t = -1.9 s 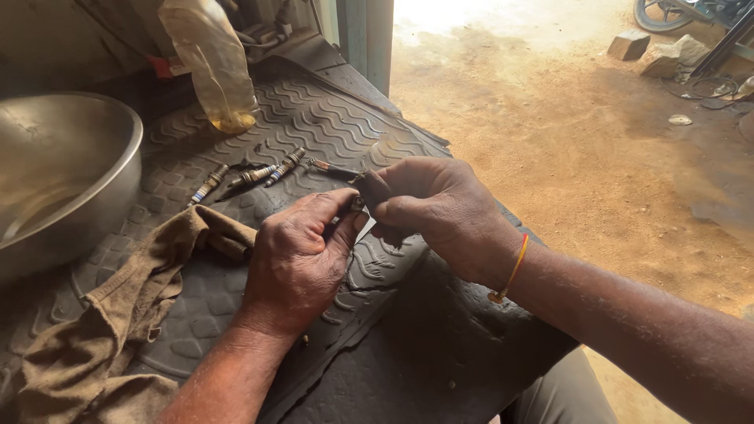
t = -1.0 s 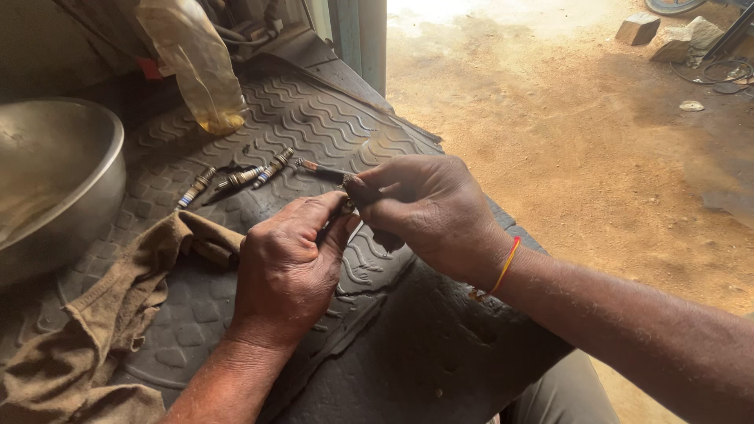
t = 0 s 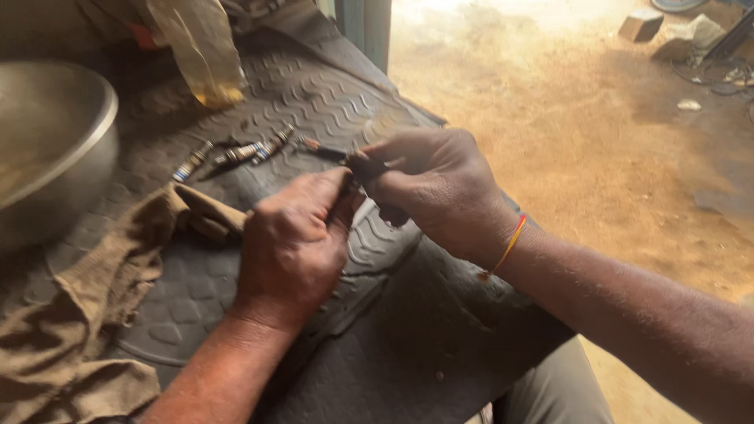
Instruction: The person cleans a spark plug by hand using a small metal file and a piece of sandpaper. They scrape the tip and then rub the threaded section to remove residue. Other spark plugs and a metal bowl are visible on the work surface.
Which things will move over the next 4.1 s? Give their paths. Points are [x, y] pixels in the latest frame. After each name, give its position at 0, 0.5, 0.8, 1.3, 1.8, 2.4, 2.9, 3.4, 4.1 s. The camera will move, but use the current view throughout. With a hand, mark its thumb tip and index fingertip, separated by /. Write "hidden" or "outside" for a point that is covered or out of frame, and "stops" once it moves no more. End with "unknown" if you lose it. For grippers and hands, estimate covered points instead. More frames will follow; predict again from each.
spark plug: [352, 186] [354, 189] [353, 189] [345, 186] [349, 191] [354, 186] [377, 195] [380, 202] [364, 193]
dark folded sandpaper: [372, 178] [373, 177] [369, 171] [394, 152] [380, 167] [386, 136] [379, 133] [383, 127] [369, 135]
left hand: [360, 191]/[351, 168] [362, 195]/[355, 172] [360, 195]/[357, 174] [356, 195]/[352, 180] [363, 199]/[353, 176] [355, 185]/[365, 177] [372, 195]/[385, 206] [357, 186]/[368, 210] [351, 181]/[357, 214]
right hand: [374, 178]/[354, 162] [371, 177]/[352, 165] [369, 176]/[348, 165] [397, 161]/[382, 153] [379, 173]/[371, 172] [392, 143]/[383, 147] [387, 141]/[379, 140] [381, 127]/[386, 143] [374, 146]/[375, 154]

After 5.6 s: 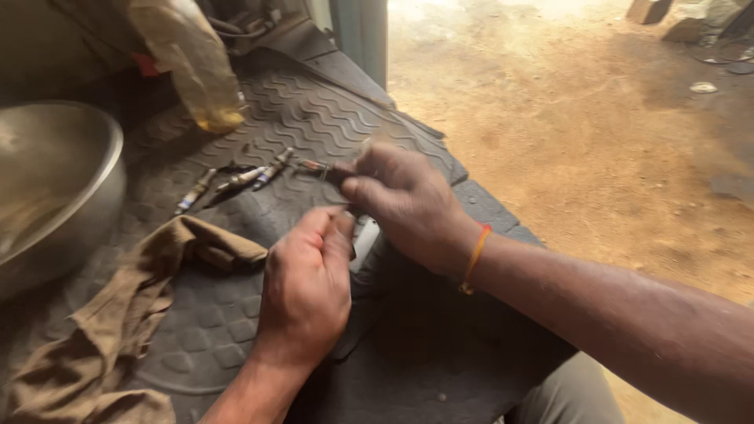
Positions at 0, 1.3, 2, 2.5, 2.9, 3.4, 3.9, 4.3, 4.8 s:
spark plug: [352, 214] [314, 206] [329, 210] [328, 212] [359, 234] [479, 230] [477, 225] [475, 244] [482, 243]
dark folded sandpaper: [341, 177] [330, 193] [337, 193] [356, 162] [416, 128] [533, 184] [493, 203] [492, 217] [492, 217]
left hand: [349, 209]/[352, 217] [327, 209]/[318, 210] [336, 211]/[325, 220] [323, 212]/[326, 200] [362, 242]/[362, 217] [475, 231]/[473, 213] [478, 234]/[473, 220] [475, 262]/[470, 241] [483, 261]/[466, 254]
right hand: [345, 178]/[345, 174] [336, 201]/[336, 198] [344, 198]/[334, 191] [363, 178]/[354, 170] [423, 139]/[424, 84] [534, 190]/[523, 182] [506, 214]/[489, 202] [498, 222]/[487, 217] [497, 224]/[478, 202]

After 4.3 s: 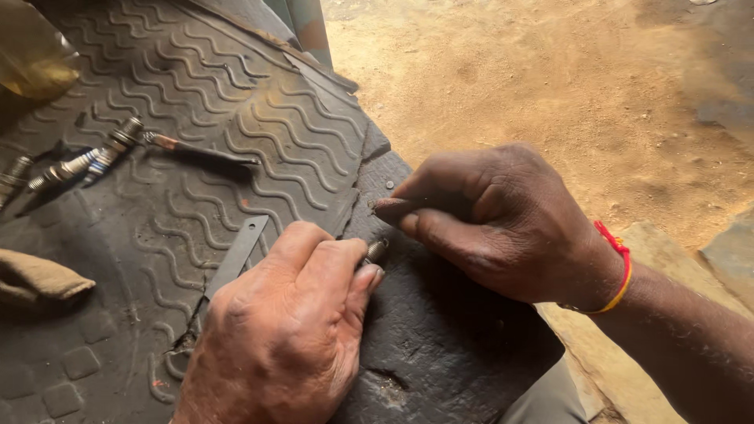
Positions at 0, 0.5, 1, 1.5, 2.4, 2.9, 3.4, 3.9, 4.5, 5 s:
spark plug: [373, 253] [384, 251] [366, 244] [348, 237] [222, 245] [151, 264] [185, 254] [182, 247] [167, 249] [156, 257]
dark folded sandpaper: [403, 211] [393, 216] [372, 216] [375, 264] [219, 152] [210, 205] [199, 196] [196, 180] [196, 193] [195, 203]
left hand: [375, 277]/[366, 249] [386, 275]/[362, 268] [380, 273]/[359, 272] [349, 248]/[336, 249] [214, 250]/[210, 239] [146, 275]/[143, 248] [178, 265]/[178, 250] [169, 253]/[174, 242] [159, 252]/[168, 245] [169, 258]/[160, 247]
right hand: [410, 218]/[398, 210] [401, 225]/[373, 195] [398, 231]/[365, 181] [393, 251]/[375, 243] [217, 158]/[211, 149] [219, 219]/[203, 214] [192, 214]/[202, 206] [196, 196]/[199, 193] [191, 211]/[214, 202] [197, 220]/[206, 213]

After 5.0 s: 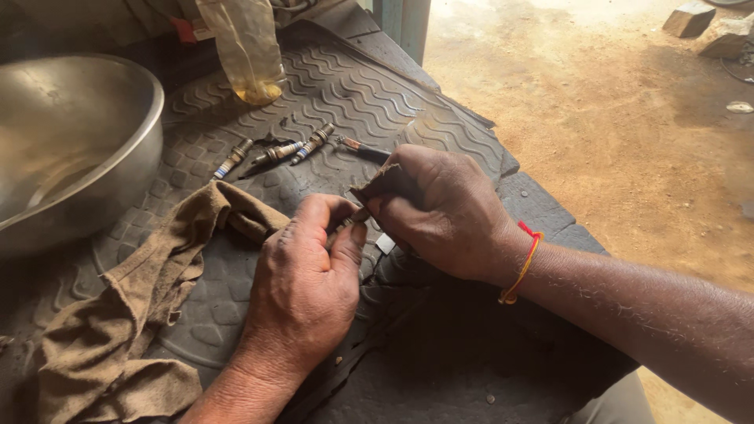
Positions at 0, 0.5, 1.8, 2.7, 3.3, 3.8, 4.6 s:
spark plug: [351, 220] [352, 226] [346, 205] [322, 192] [337, 169] [360, 162] [356, 157]
dark folded sandpaper: [381, 186] [380, 187] [381, 171] [392, 159] [378, 144] [390, 137] [387, 141]
left hand: [363, 222]/[352, 214] [366, 227]/[354, 212] [356, 208]/[351, 202] [302, 191]/[323, 185] [314, 152]/[336, 150] [344, 160]/[363, 164] [345, 154]/[360, 161]
right hand: [381, 198]/[383, 195] [383, 200]/[380, 197] [383, 190]/[376, 190] [382, 166]/[376, 170] [370, 145]/[363, 153] [376, 140]/[364, 142] [382, 141]/[366, 140]

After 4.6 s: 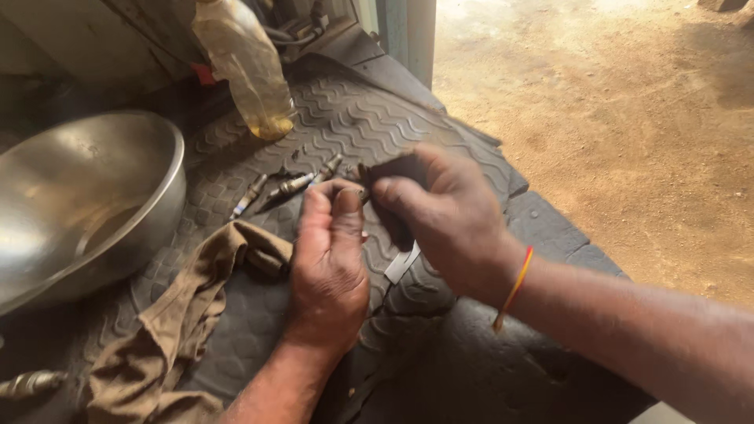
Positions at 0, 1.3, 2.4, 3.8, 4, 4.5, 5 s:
spark plug: [363, 196] [367, 204] [358, 202] [369, 212] [369, 213] [369, 215] [376, 214]
dark folded sandpaper: [392, 179] [390, 180] [404, 173] [411, 162] [389, 180] [385, 185] [407, 146]
left hand: [352, 195]/[368, 199] [348, 186]/[388, 200] [334, 179]/[369, 211] [348, 192]/[371, 219] [355, 193]/[372, 209] [356, 192]/[379, 217] [361, 194]/[375, 219]
right hand: [387, 180]/[372, 179] [382, 179]/[368, 180] [399, 179]/[387, 181] [393, 168]/[380, 172] [374, 193]/[374, 188] [383, 196]/[390, 189] [397, 162]/[388, 148]

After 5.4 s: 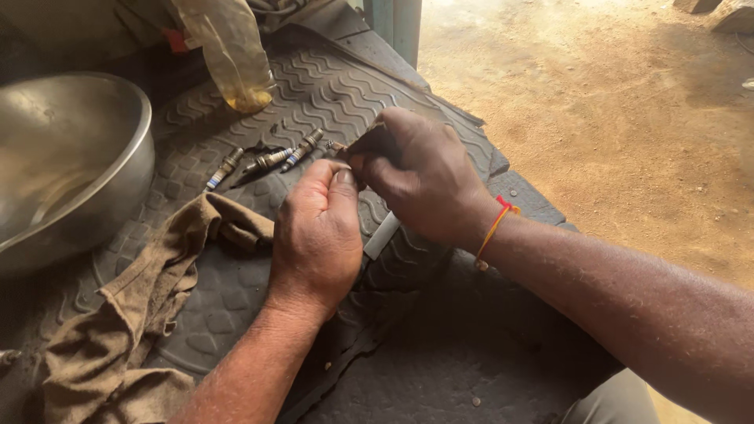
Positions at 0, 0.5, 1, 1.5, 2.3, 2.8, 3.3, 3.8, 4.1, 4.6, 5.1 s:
spark plug: [358, 181] [360, 181] [361, 180] [368, 184] [361, 186] [349, 180] [349, 182] [355, 173] [359, 179] [302, 193] [305, 189]
dark folded sandpaper: [371, 143] [368, 144] [385, 123] [369, 132] [385, 120] [387, 132] [375, 146] [381, 151] [394, 149] [371, 157] [361, 139]
left hand: [346, 169]/[359, 178] [350, 170]/[360, 173] [346, 166]/[359, 180] [355, 173]/[365, 182] [342, 180]/[364, 194] [337, 183]/[358, 184] [337, 179]/[347, 180] [348, 171]/[352, 171] [352, 170]/[358, 169] [283, 157]/[312, 188] [278, 145]/[308, 184]
right hand: [361, 158]/[369, 152] [366, 155]/[365, 149] [372, 139]/[371, 135] [362, 141]/[364, 138] [372, 131]/[371, 134] [379, 140]/[363, 141] [368, 153]/[354, 162] [373, 173]/[360, 165] [385, 159]/[373, 160] [369, 166]/[361, 167] [350, 145]/[339, 153]

